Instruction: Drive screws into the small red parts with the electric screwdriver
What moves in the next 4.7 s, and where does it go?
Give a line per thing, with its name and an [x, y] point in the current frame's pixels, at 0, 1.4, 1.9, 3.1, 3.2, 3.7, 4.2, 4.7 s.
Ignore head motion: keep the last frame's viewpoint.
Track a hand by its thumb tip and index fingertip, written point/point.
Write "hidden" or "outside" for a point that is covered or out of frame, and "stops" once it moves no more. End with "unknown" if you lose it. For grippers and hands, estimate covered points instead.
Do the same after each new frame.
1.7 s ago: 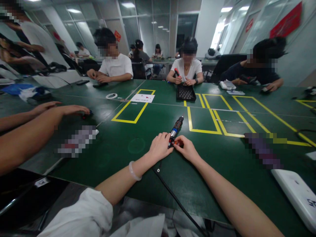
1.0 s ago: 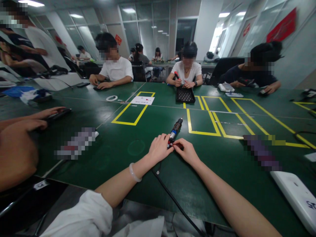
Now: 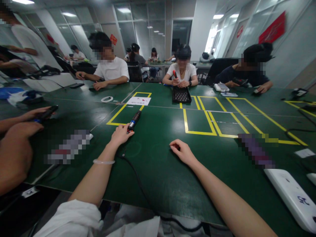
black and blue electric screwdriver: [133, 122] [119, 123] [119, 123] [119, 123] [119, 123] [118, 123] [128, 124] [159, 130]
left hand: [133, 132]/[130, 124] [166, 146]/[168, 143] [168, 150]/[168, 145] [164, 143]/[164, 142] [152, 133]/[152, 131] [122, 131]/[115, 127] [133, 133]/[127, 129] [160, 145]/[156, 135]

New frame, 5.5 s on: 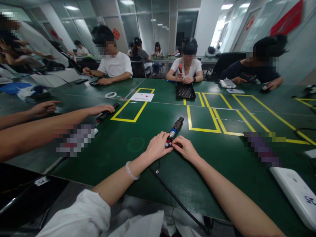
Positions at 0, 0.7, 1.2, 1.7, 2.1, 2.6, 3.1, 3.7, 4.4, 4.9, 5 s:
black and blue electric screwdriver: [174, 132] [168, 127] [131, 116] [128, 116] [127, 117] [127, 117] [127, 117] [127, 117] [126, 117] [130, 118] [132, 118]
small red part: [171, 144] hidden hidden hidden [135, 121] [172, 146] [171, 143] stops
left hand: [171, 148]/[171, 136] [163, 141]/[163, 129] [130, 126]/[125, 120] [127, 128]/[124, 124] [136, 123]/[136, 122] [172, 147]/[175, 139] [173, 147]/[174, 145] [171, 145]/[172, 143] [129, 126]/[122, 121] [134, 128]/[128, 123] [137, 129]/[131, 124]

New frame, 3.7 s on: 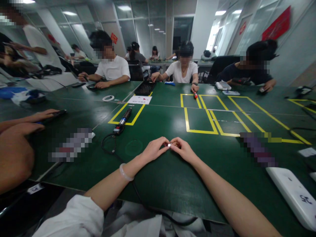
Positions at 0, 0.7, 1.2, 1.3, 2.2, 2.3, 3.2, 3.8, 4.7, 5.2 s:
black and blue electric screwdriver: [123, 122] [124, 121] [127, 122] [130, 122] [171, 134] [172, 135] [174, 133] [151, 123] [123, 117] [123, 117]
left hand: [169, 148]/[170, 146] [126, 130]/[119, 125] [131, 131]/[126, 126] [134, 132]/[129, 127] [167, 150]/[166, 138] [168, 150]/[167, 138] [169, 147]/[168, 135] [148, 133]/[144, 125] [123, 127]/[118, 122] [123, 128]/[119, 126]

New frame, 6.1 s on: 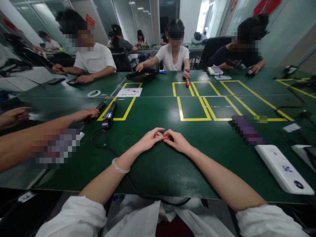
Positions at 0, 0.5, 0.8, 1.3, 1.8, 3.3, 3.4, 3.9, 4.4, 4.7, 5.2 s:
black and blue electric screwdriver: [110, 114] [110, 114] [110, 114] [110, 114] [110, 114] [110, 114] [110, 114] [111, 114] [111, 114] [120, 114] [149, 119]
left hand: [164, 137]/[166, 131] [165, 138]/[167, 135] [165, 138]/[166, 136] [165, 137]/[165, 135] [165, 139]/[165, 135] [164, 138]/[165, 136] [164, 138]/[164, 136] [120, 122]/[111, 115] [118, 124]/[110, 119] [125, 125]/[117, 119] [151, 133]/[147, 124]

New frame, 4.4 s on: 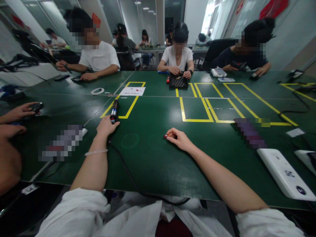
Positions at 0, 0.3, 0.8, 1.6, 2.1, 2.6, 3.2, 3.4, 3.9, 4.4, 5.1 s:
black and blue electric screwdriver: [115, 112] [123, 112] [152, 118] [167, 125] [167, 124] [164, 121] [120, 111] [110, 112] stops
small red part: [165, 136] [165, 136] [166, 135] [167, 136] [165, 137] hidden hidden hidden hidden [139, 118] [166, 136]
left hand: [121, 122]/[113, 116] [128, 123]/[120, 117] [152, 132]/[149, 123] [164, 141]/[164, 129] [166, 139]/[164, 129] [162, 134]/[160, 123] [121, 121]/[115, 115] [113, 122]/[106, 116] [110, 121]/[106, 120] [138, 120]/[139, 118] [166, 138]/[167, 135]

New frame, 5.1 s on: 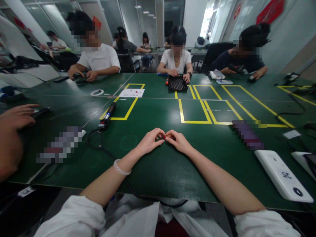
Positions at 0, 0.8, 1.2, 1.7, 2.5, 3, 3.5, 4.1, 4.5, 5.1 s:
black and blue electric screwdriver: [108, 116] [108, 116] [108, 116] [108, 116] [110, 114] [110, 113] [130, 115] [162, 122] [164, 124] [164, 124]
left hand: [164, 140]/[165, 136] [165, 139]/[166, 136] [164, 139]/[165, 137] [164, 139]/[165, 136] [115, 121]/[104, 119] [114, 122]/[106, 118] [132, 125]/[127, 119] [162, 136]/[159, 124] [164, 139]/[163, 126] [166, 139]/[163, 127]
right hand: [165, 139]/[166, 138] [166, 138]/[166, 137] [166, 139]/[166, 137] [166, 139]/[166, 137] [167, 138]/[167, 136] [167, 138]/[167, 136] [167, 138]/[167, 136] [170, 135]/[170, 133] [166, 139]/[167, 137] [166, 138]/[165, 137]

